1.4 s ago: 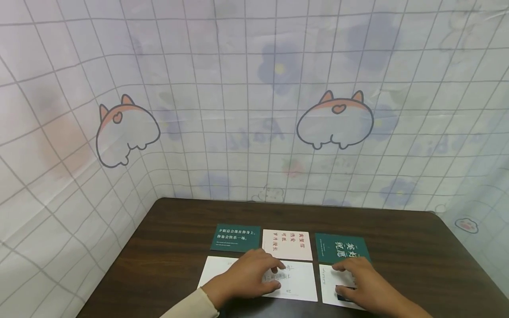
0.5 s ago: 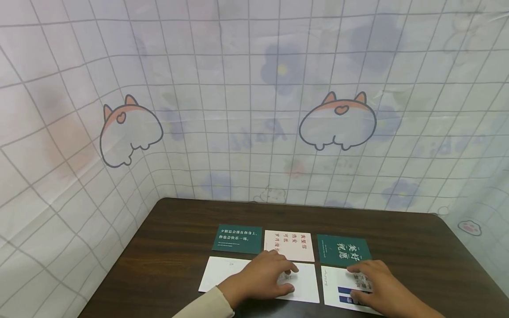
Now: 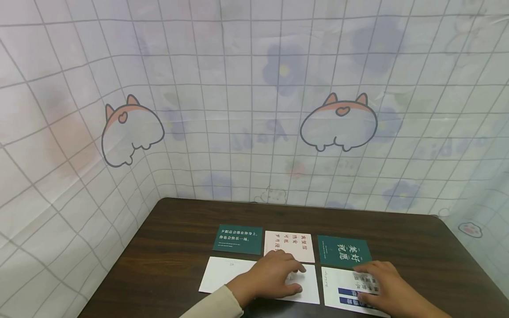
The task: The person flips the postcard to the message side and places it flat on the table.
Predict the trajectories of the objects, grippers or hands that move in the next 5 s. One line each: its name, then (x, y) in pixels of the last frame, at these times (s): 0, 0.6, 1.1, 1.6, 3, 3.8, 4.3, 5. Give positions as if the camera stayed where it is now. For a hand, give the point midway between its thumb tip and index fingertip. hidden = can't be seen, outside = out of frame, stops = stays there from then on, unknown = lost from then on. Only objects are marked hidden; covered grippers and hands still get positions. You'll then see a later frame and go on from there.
white postcard with blue stripes: (354, 291) (354, 291) (354, 291) (354, 291) (354, 291) (355, 288) (357, 281) (357, 274)
left hand: (301, 276) (308, 275) (313, 274) (318, 273) (321, 272) (324, 268) (324, 262) (322, 265)
right hand: (350, 280) (357, 280) (361, 281) (366, 281) (366, 283) (373, 274) (378, 277) (378, 274)

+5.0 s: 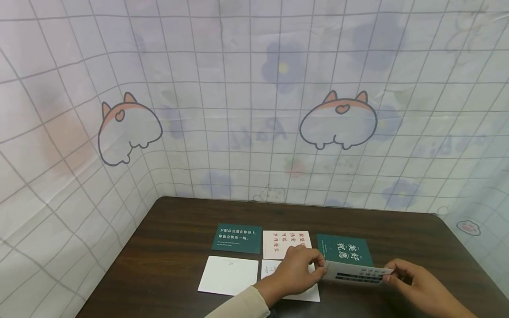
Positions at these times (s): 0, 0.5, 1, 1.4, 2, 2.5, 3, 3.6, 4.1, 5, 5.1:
white postcard with blue stripes: (357, 273) (359, 274) (358, 278) (357, 281) (357, 286) (357, 289) stops
left hand: (322, 264) (321, 265) (323, 269) (326, 274) (328, 284) (327, 287) (323, 286) (302, 283) (298, 288) (273, 264) (270, 263)
right hand: (378, 273) (381, 274) (384, 277) (380, 283) (377, 287) (377, 292) (377, 292) (375, 288) (369, 286) (341, 263) (339, 261)

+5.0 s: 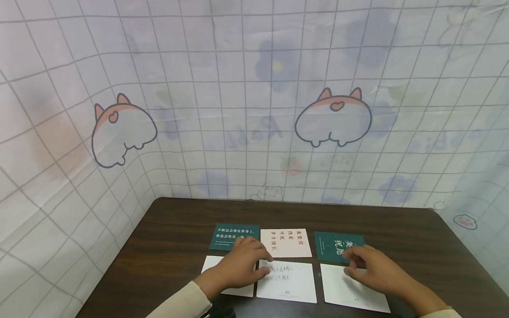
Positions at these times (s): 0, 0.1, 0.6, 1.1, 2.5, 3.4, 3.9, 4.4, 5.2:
left hand: (271, 262) (268, 262) (253, 252) (238, 243) (212, 229) (214, 230) stops
right hand: (338, 260) (336, 258) (327, 249) (315, 242) (286, 233) (269, 231) (263, 230) (257, 231) (255, 232)

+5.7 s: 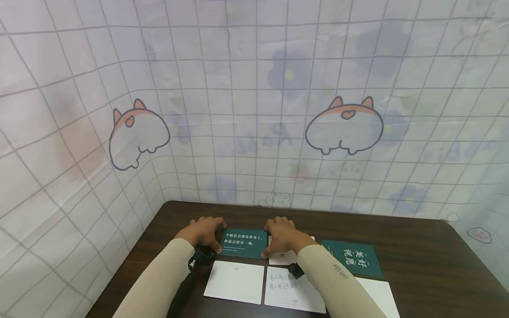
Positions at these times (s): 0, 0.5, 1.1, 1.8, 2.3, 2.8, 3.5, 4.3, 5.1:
green postcard with two lines of white text: (243, 243) (243, 242) (243, 241) (244, 236) (244, 235) (244, 232) (243, 234) (242, 238) (242, 244)
left hand: (224, 235) (225, 235) (225, 231) (222, 223) (221, 227) (221, 226) (219, 230) (222, 236) (222, 240)
right hand: (262, 239) (262, 238) (263, 235) (265, 228) (267, 233) (267, 232) (266, 233) (263, 240) (262, 246)

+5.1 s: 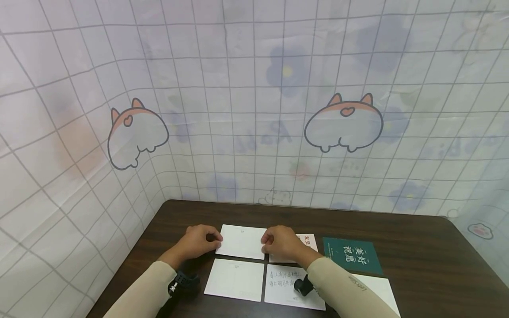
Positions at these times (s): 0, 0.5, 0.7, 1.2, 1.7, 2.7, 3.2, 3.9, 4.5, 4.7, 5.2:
left hand: (222, 239) (223, 242) (223, 242) (223, 243) (223, 244) (228, 234) (236, 231) (246, 234) (253, 237) (256, 238) (262, 238)
right hand: (262, 244) (261, 245) (261, 245) (261, 246) (262, 244) (282, 237) (287, 238) (296, 240) (305, 241) (307, 241) (310, 241)

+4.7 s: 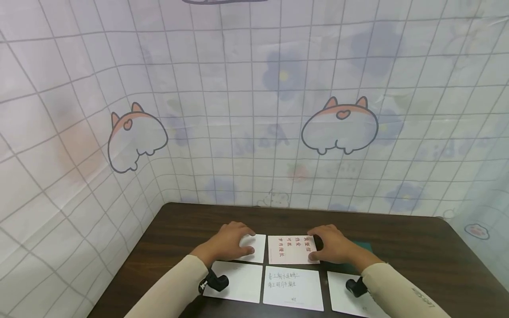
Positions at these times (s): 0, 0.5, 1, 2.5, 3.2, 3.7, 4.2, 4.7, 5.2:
left hand: (254, 240) (260, 240) (268, 239) (270, 244) stops

